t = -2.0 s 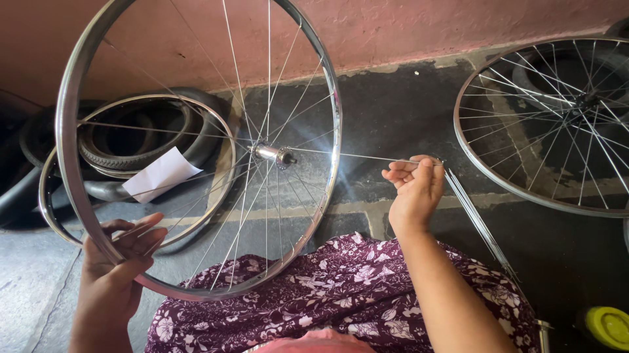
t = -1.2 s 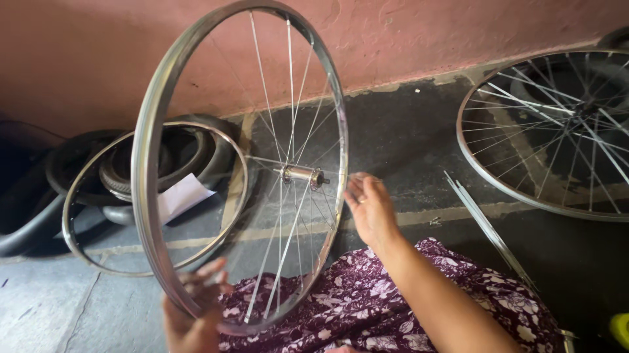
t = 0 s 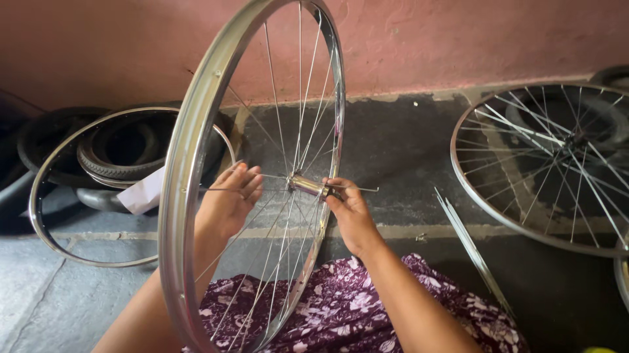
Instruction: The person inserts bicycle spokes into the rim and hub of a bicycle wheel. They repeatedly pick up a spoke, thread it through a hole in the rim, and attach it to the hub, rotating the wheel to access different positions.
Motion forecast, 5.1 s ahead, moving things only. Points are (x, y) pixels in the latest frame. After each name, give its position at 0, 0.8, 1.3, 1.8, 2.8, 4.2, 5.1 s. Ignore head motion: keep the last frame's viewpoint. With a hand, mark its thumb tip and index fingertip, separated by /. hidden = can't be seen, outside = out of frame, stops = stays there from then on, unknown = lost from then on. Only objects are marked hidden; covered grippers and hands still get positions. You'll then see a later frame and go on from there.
partly laced silver bicycle wheel: (280, 180) (277, 181) (280, 180) (288, 183) (294, 182) (271, 158) (242, 221)
thin steel spoke: (307, 181) (237, 163) (254, 155) (258, 161) (249, 185) (240, 141) hidden
left hand: (240, 169)/(242, 164) (168, 146)/(168, 137) (193, 149)/(222, 127) (222, 211)/(233, 143) (211, 257)/(206, 185) (172, 153)/(196, 138) (255, 305)/(267, 270)
right hand: (328, 200)/(329, 182) (328, 198)/(325, 177) (326, 194)/(318, 182) (337, 190)/(333, 187) (341, 190)/(338, 188) (429, 231)/(425, 229) (328, 352)/outside

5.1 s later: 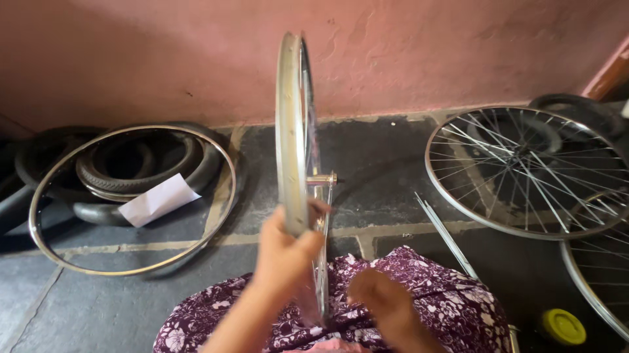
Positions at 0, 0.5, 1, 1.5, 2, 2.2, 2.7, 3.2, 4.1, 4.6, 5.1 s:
partly laced silver bicycle wheel: (305, 179) (325, 198) (332, 195) (305, 202) (305, 204) (303, 209) (301, 204) (296, 203) (304, 195) stops
small metal spoke nipple: hidden hidden hidden hidden (386, 278) (363, 268) (352, 264) (356, 264) stops
left hand: (316, 238)/(323, 213) (344, 272)/(363, 253) (376, 251)/(378, 254) (346, 243)/(356, 239) (349, 251)/(359, 250) (350, 253)/(361, 250) (346, 249)/(355, 245) (351, 263)/(357, 252) (347, 267)/(354, 257) (349, 267)/(351, 251) (353, 254)/(364, 257)
right hand: (360, 287)/(350, 297) outside/(354, 347) outside outside (390, 281)/(393, 269) (373, 274)/(369, 262) (357, 269)/(356, 258) (360, 284)/(356, 270) (348, 345)/(364, 329) (349, 339)/(369, 333) (352, 339)/(369, 331)

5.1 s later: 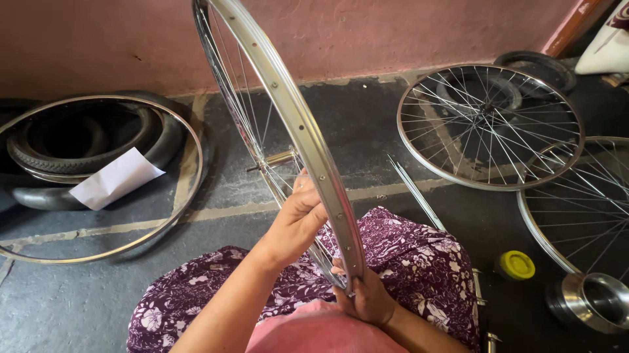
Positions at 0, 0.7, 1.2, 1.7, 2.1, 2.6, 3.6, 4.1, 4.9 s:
partly laced silver bicycle wheel: (283, 153) (284, 155) (284, 155) (283, 157) (244, 158) (223, 152) (250, 128) (246, 126) (237, 127)
left hand: (335, 207)/(346, 210) (338, 206)/(349, 211) (336, 205)/(347, 205) (335, 204)/(347, 202) (196, 205)/(205, 175) (205, 207)/(152, 171) (204, 229)/(171, 185) (185, 219)/(154, 170) (178, 220)/(142, 168)
right hand: (337, 289)/(353, 278) (336, 289)/(339, 268) (335, 292)/(338, 269) (329, 292)/(349, 280) (278, 317)/(279, 304) (277, 304)/(251, 307) (420, 197)/(425, 195) (428, 183)/(433, 182) (436, 156)/(435, 154)

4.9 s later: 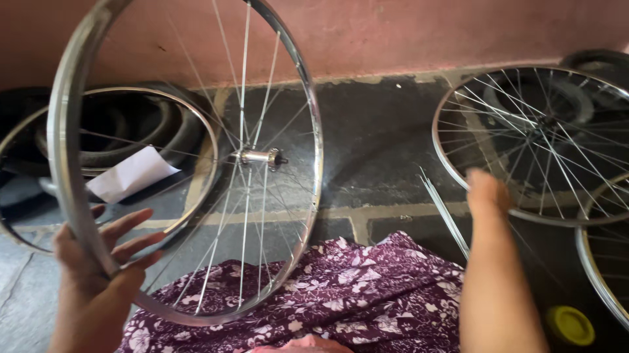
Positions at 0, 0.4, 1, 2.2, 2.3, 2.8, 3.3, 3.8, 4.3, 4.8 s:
partly laced silver bicycle wheel: (221, 153) (226, 151) (239, 152) (242, 150) (243, 150) (242, 149) (247, 150) (260, 160) (254, 160) (247, 159)
thin steel spoke: (511, 230) (471, 198) (403, 143) (365, 171) (366, 171) (366, 171) (347, 169) (291, 160) (288, 164) (273, 164)
left hand: (135, 272)/(92, 209) (141, 268)/(96, 216) (148, 262)/(109, 208) (150, 257)/(109, 207) (151, 257)/(108, 207) (150, 254)/(109, 209) (154, 268)/(117, 217) (165, 292)/(133, 249) (146, 243)/(165, 213) (221, 139)/(225, 143)
right hand: (476, 183)/(474, 180) (408, 155)/(417, 138) (395, 158)/(409, 137) (383, 171)/(369, 167) (381, 172)/(368, 168) (380, 172)/(366, 168) (359, 173)/(366, 172) (290, 169)/(307, 157) (288, 173)/(308, 153) (283, 171)/(308, 153)

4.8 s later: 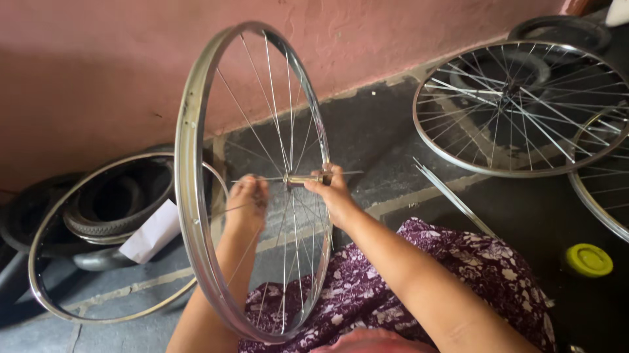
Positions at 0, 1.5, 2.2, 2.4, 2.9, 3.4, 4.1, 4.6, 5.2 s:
partly laced silver bicycle wheel: (273, 179) (274, 177) (279, 178) (283, 179) (283, 187) (283, 185) (296, 162) (301, 152) (300, 165)
thin steel spoke: (297, 177) (244, 137) (259, 144) hidden hidden hidden hidden hidden hidden
left hand: (250, 167)/(253, 169) (242, 98)/(206, 104) (225, 120)/(229, 113) (228, 176)/(239, 171) (241, 269)/(206, 238) (243, 288)/(249, 243) (254, 263)/(253, 216) (261, 228)/(254, 183) (295, 253)/(284, 231)
right hand: (307, 181)/(322, 162) (298, 183)/(307, 168) (301, 182)/(304, 169) (304, 183)/(305, 173) (317, 187)/(311, 179) (315, 192)/(307, 176) (418, 195)/(420, 195) (421, 199)/(421, 196) (381, 198)/(380, 198)

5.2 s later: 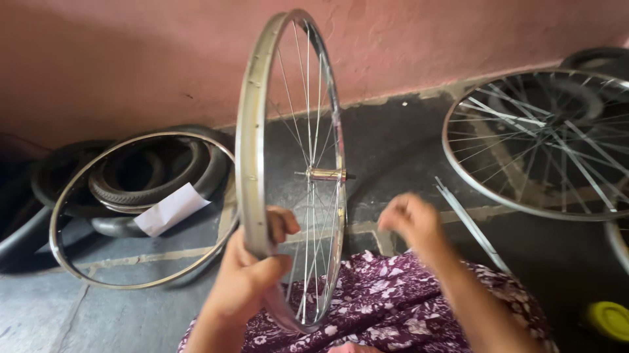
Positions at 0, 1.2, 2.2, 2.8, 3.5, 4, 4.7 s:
partly laced silver bicycle wheel: (305, 173) (320, 219) (328, 227) (320, 243) (319, 239) (318, 238) (315, 235)
left hand: (284, 265)/(277, 240) (378, 302)/(379, 294) (375, 293)/(385, 291) (368, 299)/(376, 296) (367, 285)/(380, 277) (367, 283)/(380, 276) (367, 279)/(380, 271)
right hand: (389, 218)/(388, 217) outside outside/(441, 343) (389, 333)/(388, 329) (379, 327)/(377, 328) (380, 334)/(373, 327) (376, 331)/(372, 324)

